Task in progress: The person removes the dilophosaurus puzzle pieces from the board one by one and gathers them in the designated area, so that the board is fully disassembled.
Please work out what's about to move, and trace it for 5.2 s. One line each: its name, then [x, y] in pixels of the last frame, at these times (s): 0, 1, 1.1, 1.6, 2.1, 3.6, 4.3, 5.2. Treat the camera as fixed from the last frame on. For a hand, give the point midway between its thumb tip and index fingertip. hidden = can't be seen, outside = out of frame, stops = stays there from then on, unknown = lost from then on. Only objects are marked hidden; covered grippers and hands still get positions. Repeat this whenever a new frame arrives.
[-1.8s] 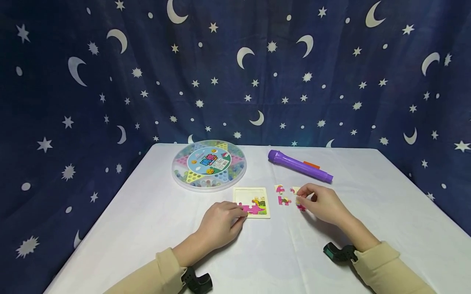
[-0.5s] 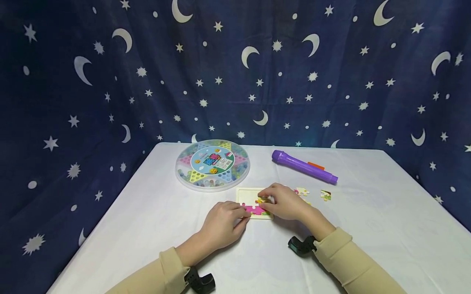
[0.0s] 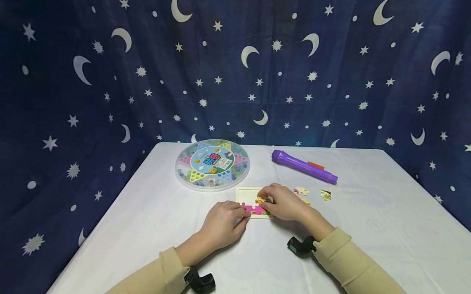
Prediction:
yellow and green puzzle piece: [261, 200] [264, 200] [264, 199] [280, 195] [317, 203] [327, 208] hidden [329, 209]
left hand: [251, 219] [251, 219] [251, 218] [251, 219] [252, 219] [252, 218] [241, 214] [238, 210]
right hand: [261, 203] [264, 205] [264, 205] [281, 198] [320, 202] [331, 208] [292, 202] [243, 210]

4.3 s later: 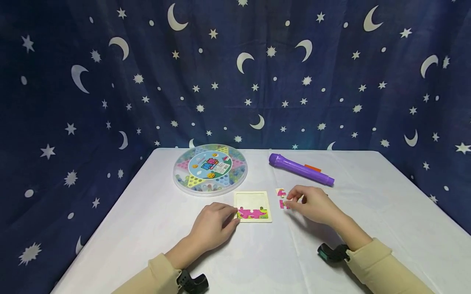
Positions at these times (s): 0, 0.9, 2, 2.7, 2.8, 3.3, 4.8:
pink and green corner puzzle piece: [243, 214] [242, 214] [242, 213] [242, 212] [242, 212] [242, 212] [254, 206]
right hand: [289, 204] [241, 214] [246, 212] [244, 211] [244, 211] [244, 211] [255, 203]

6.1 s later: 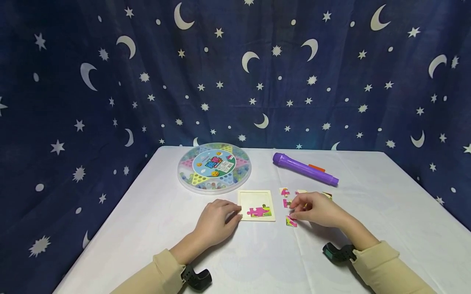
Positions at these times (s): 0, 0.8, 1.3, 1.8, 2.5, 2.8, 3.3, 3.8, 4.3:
mostly pink edge puzzle piece: [258, 212] [258, 212] [255, 212] [255, 212] [256, 212] [256, 212] [256, 211] [260, 207] [282, 212]
right hand: [294, 215] [266, 213] [256, 213] [258, 216] [259, 215] [258, 214] [259, 216] [263, 212] [290, 219]

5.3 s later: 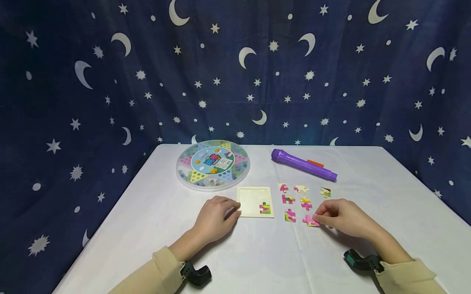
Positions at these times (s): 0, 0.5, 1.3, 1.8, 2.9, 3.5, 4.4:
right hand: [317, 221] [318, 221] [291, 212] [265, 212] [265, 210] [266, 207] unknown

